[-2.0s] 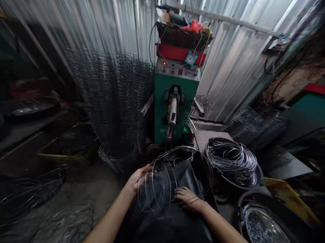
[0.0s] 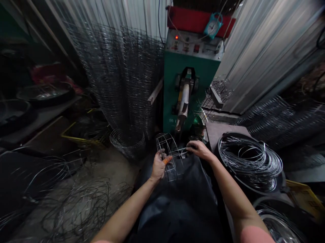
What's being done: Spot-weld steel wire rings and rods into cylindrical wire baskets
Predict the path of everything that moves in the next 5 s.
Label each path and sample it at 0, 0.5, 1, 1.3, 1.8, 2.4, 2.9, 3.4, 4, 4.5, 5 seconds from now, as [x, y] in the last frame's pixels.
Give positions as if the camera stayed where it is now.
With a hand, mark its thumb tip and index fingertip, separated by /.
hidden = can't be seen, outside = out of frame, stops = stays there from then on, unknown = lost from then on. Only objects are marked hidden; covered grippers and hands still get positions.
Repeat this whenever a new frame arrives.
cylindrical wire basket with long handle: [170, 156] [172, 146] [173, 143] [173, 143] [174, 142] [174, 142] [175, 140] [175, 139] [173, 139] stops
left hand: [171, 156]/[164, 150] [173, 140]/[165, 137] [173, 136]/[166, 133] [174, 135]/[166, 132] [173, 134]/[166, 132] [173, 134]/[167, 132] [174, 134]/[167, 132] [174, 132]/[168, 131] [171, 130]/[165, 130] [171, 127]/[165, 127] [171, 130]/[166, 129]
right hand: [186, 148]/[186, 149] [185, 135]/[185, 137] [186, 131]/[185, 133] [186, 131]/[185, 132] [186, 131]/[185, 132] [186, 130]/[186, 131] [190, 131]/[189, 132] [188, 135]/[189, 135] [185, 132]/[187, 133] [184, 129]/[187, 131] [184, 134]/[186, 135]

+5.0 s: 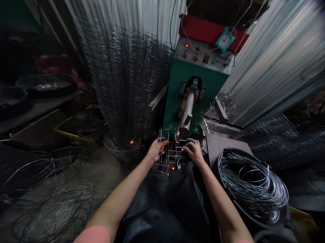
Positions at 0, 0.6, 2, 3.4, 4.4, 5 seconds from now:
cylindrical wire basket with long handle: [170, 150] [159, 177] [167, 208] [166, 202] [165, 198] [167, 196]
left hand: [169, 141]/[164, 139] [136, 165]/[143, 157] [170, 153]/[171, 148] [169, 143]/[173, 142] stops
right hand: [183, 146]/[185, 148] [215, 178]/[212, 172] [188, 157]/[185, 150] [184, 146]/[181, 145] [189, 148]/[187, 152] [191, 149]/[189, 153]

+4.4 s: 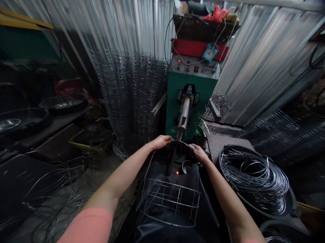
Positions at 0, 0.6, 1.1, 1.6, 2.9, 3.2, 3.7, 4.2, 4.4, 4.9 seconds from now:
cylindrical wire basket with long handle: [171, 191] [172, 190] [170, 188] [171, 200] [166, 186] [167, 178] [166, 179] [166, 182] [168, 182] [165, 169]
small metal clip: hidden hidden hidden hidden hidden hidden hidden hidden [217, 187] [191, 154]
left hand: [170, 141]/[173, 141] [171, 142]/[173, 142] [170, 142]/[172, 141] [170, 144]/[172, 143] [158, 202]/[154, 189] [163, 192]/[158, 182] [162, 188]/[156, 175] [164, 188]/[158, 175] [164, 186]/[159, 175] [161, 174]/[157, 165]
right hand: [188, 145]/[187, 150] [190, 146]/[190, 151] [189, 146]/[187, 151] [191, 150]/[190, 155] [229, 180]/[228, 176] outside outside outside [219, 191]/[218, 195] [190, 153]/[190, 159]

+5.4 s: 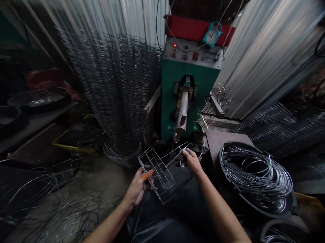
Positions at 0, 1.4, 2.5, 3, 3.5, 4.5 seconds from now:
cylindrical wire basket with long handle: [158, 172] [154, 165] [150, 178] [160, 182] [153, 181] [152, 179]
small metal clip: hidden hidden hidden hidden [242, 223] [179, 158]
left hand: [153, 173]/[150, 167] [150, 167]/[146, 160] [149, 205]/[147, 192] [156, 184]/[153, 180] [149, 190]/[147, 186] [145, 187]/[145, 182]
right hand: [182, 150]/[182, 155] [174, 172]/[171, 172] [261, 228]/[263, 227] outside [249, 230]/[245, 233] [179, 158]/[179, 164]

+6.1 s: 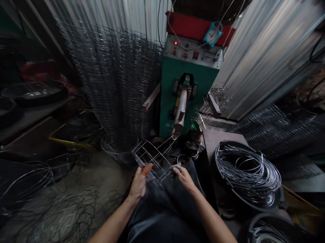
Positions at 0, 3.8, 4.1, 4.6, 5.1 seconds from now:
flat metal file with black and yellow handle: hidden [307, 235] [221, 192] [196, 179] [180, 169]
left hand: [150, 167]/[148, 165] [163, 135]/[166, 134] [165, 137]/[166, 134] [168, 136]/[170, 133] [180, 154]/[183, 155]
right hand: [173, 169]/[170, 173] outside [217, 195]/[213, 196] [193, 181]/[191, 182] [176, 166]/[176, 167]

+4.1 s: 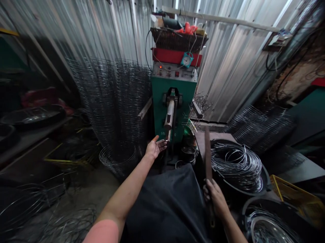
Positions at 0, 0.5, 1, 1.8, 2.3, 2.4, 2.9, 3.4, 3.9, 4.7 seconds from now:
flat metal file with black and yellow handle: [209, 177] [188, 169] [174, 163] [168, 150] [170, 154] [171, 154] [172, 164] [171, 161] [169, 152] [168, 153]
left hand: [158, 138]/[159, 136] [160, 137]/[163, 135] [172, 150]/[176, 152] [174, 150]/[173, 152] [174, 143]/[173, 143] [173, 144]/[173, 144] [178, 162]/[176, 165] [177, 159]/[177, 162] [176, 150]/[174, 154] [174, 148]/[173, 152]
right hand: [206, 179]/[204, 182] [185, 170]/[184, 174] [170, 160]/[170, 163] [167, 156]/[168, 158] [167, 159]/[169, 162] [169, 164]/[171, 168] [169, 185]/[172, 178] [169, 180]/[174, 172] [167, 167]/[169, 163] [164, 163]/[166, 163]

